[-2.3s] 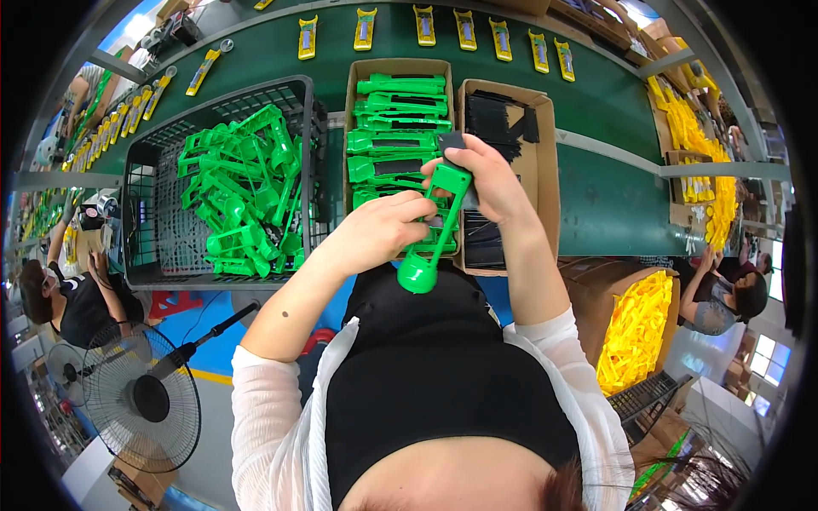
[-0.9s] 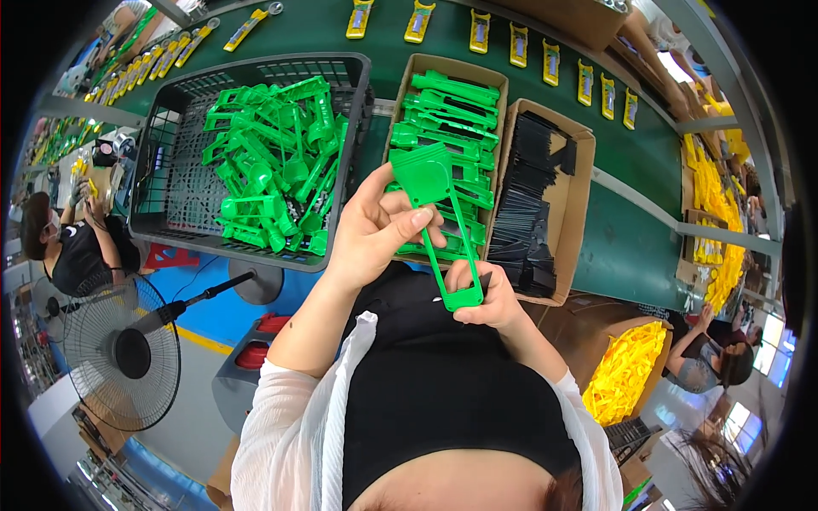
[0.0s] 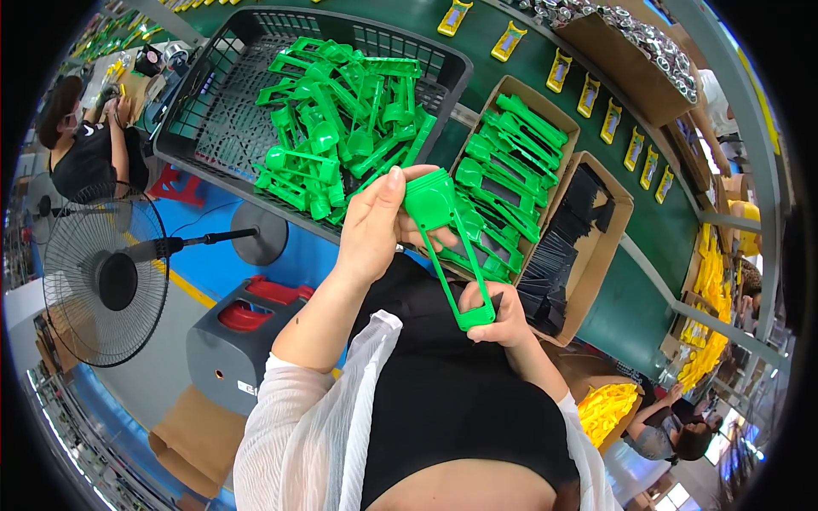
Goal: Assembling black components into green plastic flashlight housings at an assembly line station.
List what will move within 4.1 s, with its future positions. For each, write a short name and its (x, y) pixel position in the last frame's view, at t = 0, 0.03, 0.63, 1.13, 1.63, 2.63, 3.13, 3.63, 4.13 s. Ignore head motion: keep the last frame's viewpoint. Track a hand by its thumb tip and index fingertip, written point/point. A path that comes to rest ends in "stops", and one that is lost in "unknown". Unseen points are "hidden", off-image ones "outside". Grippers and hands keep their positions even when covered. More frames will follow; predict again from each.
green flashlight housing: (450, 249) (450, 249) (456, 237) (477, 228) (498, 247) (483, 257) (477, 237) (492, 217) (509, 211)
black rectangular panel: hidden hidden hidden (525, 314) (536, 325) hidden hidden hidden (523, 240)
left hand: (390, 170)/(432, 174) (389, 169)/(433, 172) (384, 156)/(439, 162) (429, 207)/(462, 179) (452, 226)/(474, 193) (467, 178)/(483, 176) (441, 148)/(473, 155) (432, 195)/(435, 182) (482, 232)/(493, 227)
right hand: (465, 336)/(475, 316) (466, 335)/(476, 316) (477, 318)/(481, 303) (537, 262)/(520, 260) (555, 279)/(543, 286) (505, 336)/(502, 319) (512, 315)/(506, 304) (551, 241)/(535, 246) (536, 238)/(526, 225)

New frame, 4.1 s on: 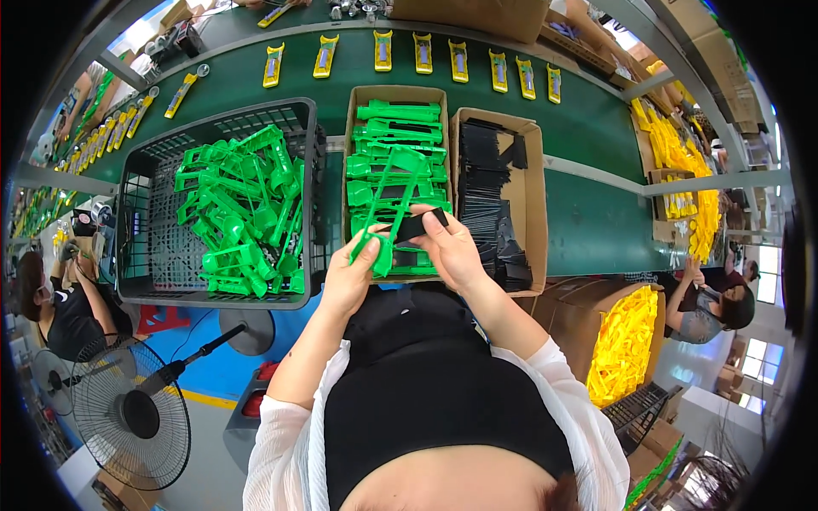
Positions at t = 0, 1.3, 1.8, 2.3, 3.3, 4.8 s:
green flashlight housing: (390, 208) (375, 205) (379, 198) (371, 198) (385, 206) (402, 247)
black rectangular panel: (419, 225) (409, 228) (404, 217) (403, 219) (418, 239) (408, 249)
left hand: (372, 240)/(386, 228) (364, 240)/(373, 236) (374, 235)/(373, 227) (367, 229)/(367, 224) (357, 233)/(367, 224) (392, 257)/(372, 247)
right hand: (428, 217)/(416, 210) (423, 227)/(434, 218) (415, 214)/(425, 218) (417, 223)/(429, 226) (434, 237)/(439, 241) (421, 246)/(438, 246)

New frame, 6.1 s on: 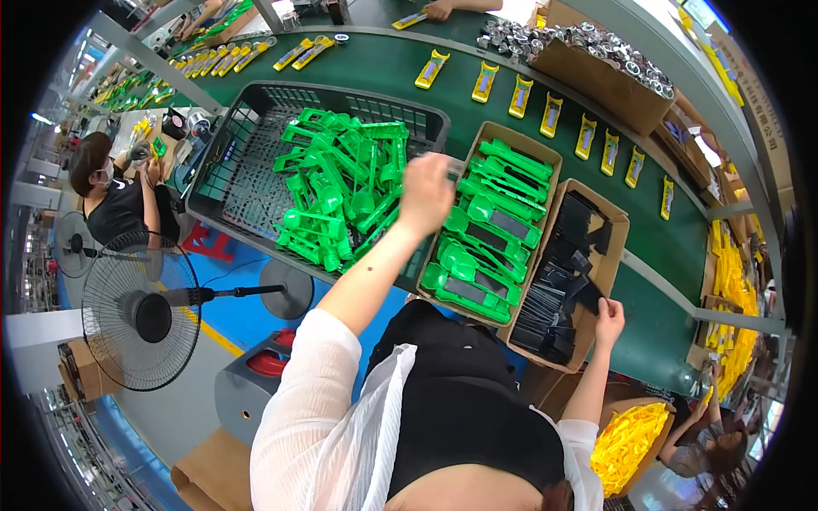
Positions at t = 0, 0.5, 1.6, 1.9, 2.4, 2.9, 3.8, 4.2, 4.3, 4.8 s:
green flashlight housing: hidden (356, 173) (514, 246) (512, 255) (484, 228) (492, 285) (484, 288) (491, 281) (494, 284) (513, 162)
black rectangular panel: (589, 296) (574, 294) (542, 292) (530, 294) (522, 296) (503, 289) (492, 290) (493, 286) (504, 289) (517, 166)
left hand: (445, 186)/(445, 163) (366, 181)/(365, 184) (476, 271)/(484, 298) (474, 274)/(480, 300) (463, 262)/(465, 255) (468, 275)/(470, 273) (466, 281)/(468, 279) (487, 286)/(474, 277) (498, 290)/(487, 282) (513, 184)/(518, 164)
right hand: (596, 300)/(598, 302) (584, 306)/(585, 304) (558, 302)/(555, 305) (551, 300)/(550, 301) (547, 303)/(547, 305) (529, 296)/(537, 307) (510, 289)/(527, 297) (496, 289)/(518, 285) (490, 297)/(518, 282) (538, 308)/(545, 305)

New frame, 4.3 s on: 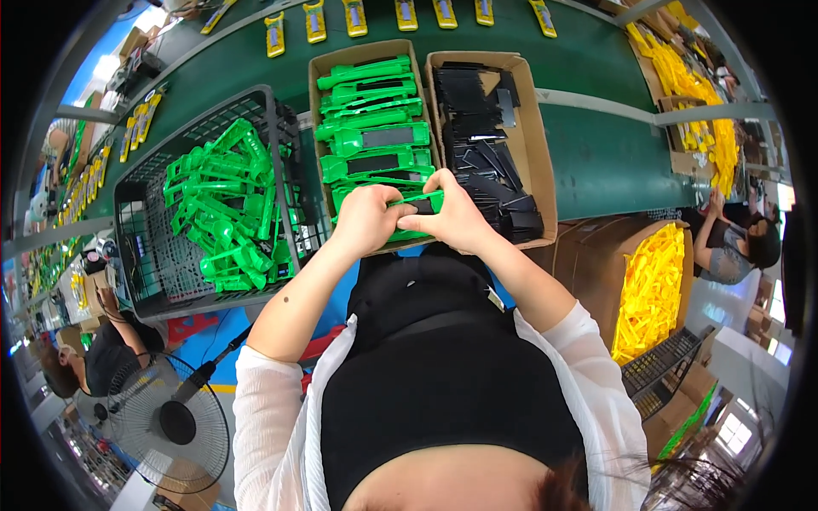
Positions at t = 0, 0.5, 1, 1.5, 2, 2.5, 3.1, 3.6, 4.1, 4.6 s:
green flashlight housing: (403, 208) (367, 76) (363, 86) stops
black rectangular panel: (417, 207) (373, 78) (370, 84) stops
green flashlight housing: hidden hidden hidden (239, 252) (281, 241) (338, 232) (343, 146) (413, 212) stops
black rectangular panel: hidden hidden (504, 179) (461, 164) (465, 167) (476, 177) (451, 192) (426, 210) (419, 211) (415, 210)
left hand: (411, 211)/(397, 210) (379, 96)/(375, 74) (262, 152)/(255, 141) (249, 233)/(241, 228) (234, 213)/(251, 184) (311, 185)/(332, 167) (316, 180)/(315, 171) (378, 214)/(387, 207) stops
right hand: (405, 223)/(431, 189) (478, 200)/(484, 192) (512, 189)/(515, 192) (467, 173)/(472, 169) (469, 178)/(475, 173) (478, 186)/(484, 184) (468, 196)/(471, 200) (445, 205)/(450, 209) (435, 208)/(444, 210) (434, 205)/(457, 197)

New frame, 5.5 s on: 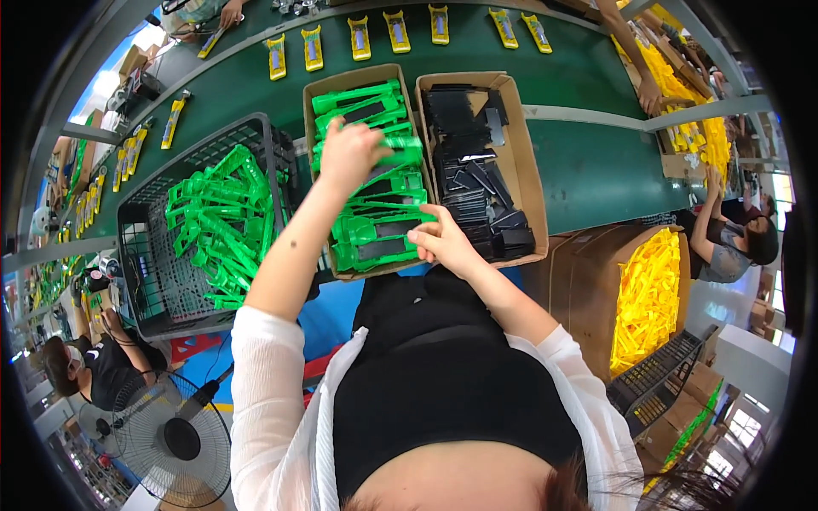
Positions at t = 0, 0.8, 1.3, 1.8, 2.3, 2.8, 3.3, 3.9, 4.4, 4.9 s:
green flashlight housing: (377, 148) (360, 114) stops
green flashlight housing: hidden hidden hidden (209, 204) (322, 176) (488, 196) (506, 202) (419, 183) (353, 181) (390, 231)
black rectangular panel: hidden (499, 187) (492, 173) (463, 174) (459, 172) (527, 202) (530, 189) (499, 201) (434, 220) (409, 228)
left hand: (391, 157)/(381, 138) (348, 199)/(364, 179) (225, 200)/(209, 204) (228, 212)/(220, 210) (331, 216)/(333, 192) (453, 227)/(503, 234) (478, 230)/(523, 237) (411, 214)/(434, 212) (336, 224)/(349, 206) (364, 232)/(371, 224)
right hand: (413, 235)/(421, 211) (499, 201)/(510, 188) (499, 184)/(512, 173) (455, 184)/(462, 169) (449, 183)/(456, 193) (528, 199)/(521, 201) (526, 191)/(522, 194) (494, 209)/(485, 209) (440, 233)/(450, 225) (432, 223)/(443, 230)

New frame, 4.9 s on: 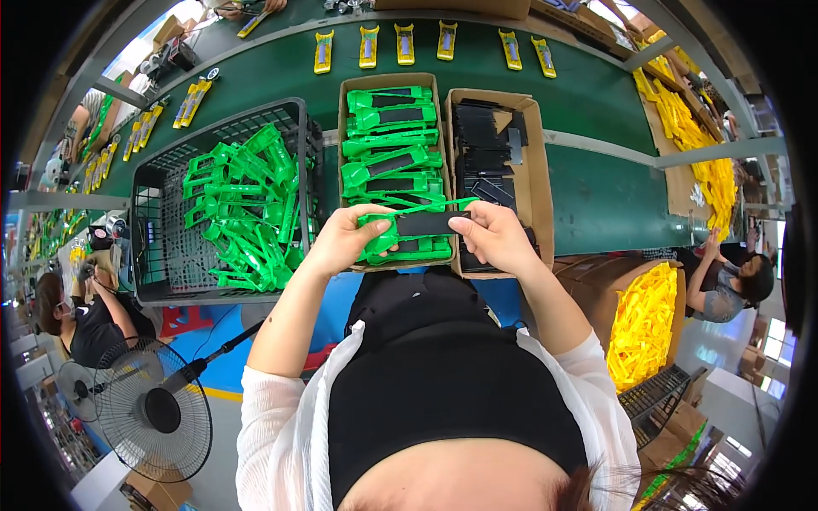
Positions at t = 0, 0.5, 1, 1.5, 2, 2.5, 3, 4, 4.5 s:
green flashlight housing: (413, 225) (414, 224) (419, 223) (433, 233) (433, 231) (393, 196) (411, 153) (396, 146) (396, 146)
black rectangular panel: (431, 224) (427, 219) (427, 226) (446, 235) (445, 233) (392, 184) (425, 148) (401, 145) (401, 145)
green flashlight housing: hidden hidden hidden hidden hidden hidden hidden (243, 166) (260, 184)
left hand: (388, 222)/(395, 216) (394, 222)/(401, 216) (417, 237)/(390, 230) (445, 239)/(419, 242) (452, 234)/(421, 236) (400, 164)/(393, 191) (429, 141)/(409, 155) (257, 173)/(248, 176) (261, 190)/(280, 180)
right hand: (453, 221)/(462, 230) (447, 216)/(470, 217) (434, 229)/(453, 220) (432, 259)/(452, 223) (433, 249)/(457, 222) (477, 237)/(469, 228) (471, 256)/(472, 254) (514, 208)/(517, 210) (506, 212)/(507, 212)

